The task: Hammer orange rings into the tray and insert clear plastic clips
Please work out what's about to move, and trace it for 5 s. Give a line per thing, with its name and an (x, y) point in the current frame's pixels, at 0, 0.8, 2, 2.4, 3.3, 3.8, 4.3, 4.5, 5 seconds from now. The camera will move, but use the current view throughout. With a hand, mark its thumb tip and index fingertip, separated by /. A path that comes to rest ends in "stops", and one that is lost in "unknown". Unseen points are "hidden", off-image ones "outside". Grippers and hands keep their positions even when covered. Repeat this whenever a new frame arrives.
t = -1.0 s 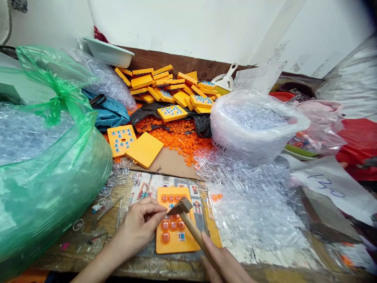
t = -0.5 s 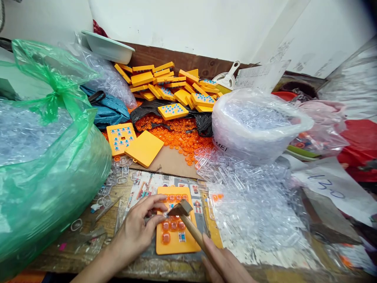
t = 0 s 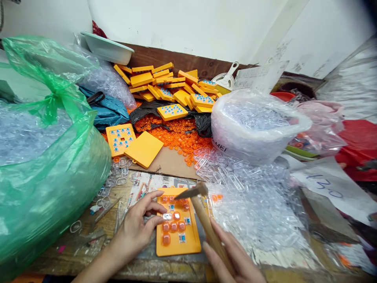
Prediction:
yellow tray with orange rings: (177, 222) (180, 224) (177, 205) (176, 205) (178, 209) (179, 209) (177, 209) stops
wooden-handled hammer: (206, 222) (188, 173) stops
long clear plastic clip: hidden hidden hidden (178, 193) (176, 197) (177, 198) (177, 198) (171, 200) (171, 201)
left hand: (161, 213)/(162, 194) (187, 211)/(179, 198) (175, 198)/(175, 181) (165, 185)/(172, 180) (171, 190)/(175, 179) (174, 191)/(178, 182) (175, 193)/(177, 184) (177, 196)/(175, 187) (176, 198)/(171, 185)
right hand: (207, 244)/(205, 220) (200, 215)/(190, 202) (222, 179)/(213, 170) (183, 193)/(184, 186) (189, 198)/(184, 196) (186, 201)/(184, 195) (187, 200)/(183, 196) (185, 202)/(180, 199) (181, 200)/(189, 192)

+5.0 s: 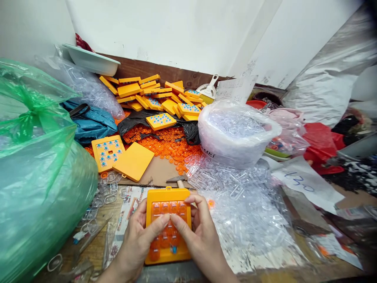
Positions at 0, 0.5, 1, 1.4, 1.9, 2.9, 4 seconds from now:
yellow tray with orange rings: (169, 226) (169, 223) (172, 215) (172, 215) (176, 194) (181, 205) (177, 201)
long clear plastic clip: (165, 218) (165, 207) (167, 202) (166, 205) (173, 187) (176, 194) (174, 198)
long clear plastic clip: hidden hidden (186, 233) (180, 237) (182, 213) (186, 225) (184, 225)
left hand: (170, 214)/(165, 199) (168, 203)/(168, 198) (179, 239)/(168, 199) (187, 244)/(170, 205) (190, 213)/(173, 190) (189, 228)/(178, 191) (195, 226)/(182, 200)
right hand: (176, 215)/(183, 205) (251, 194)/(235, 190) (194, 234)/(189, 223) (191, 239)/(187, 240) (192, 209)/(201, 201) (218, 131)/(220, 129) (194, 210)/(195, 203)

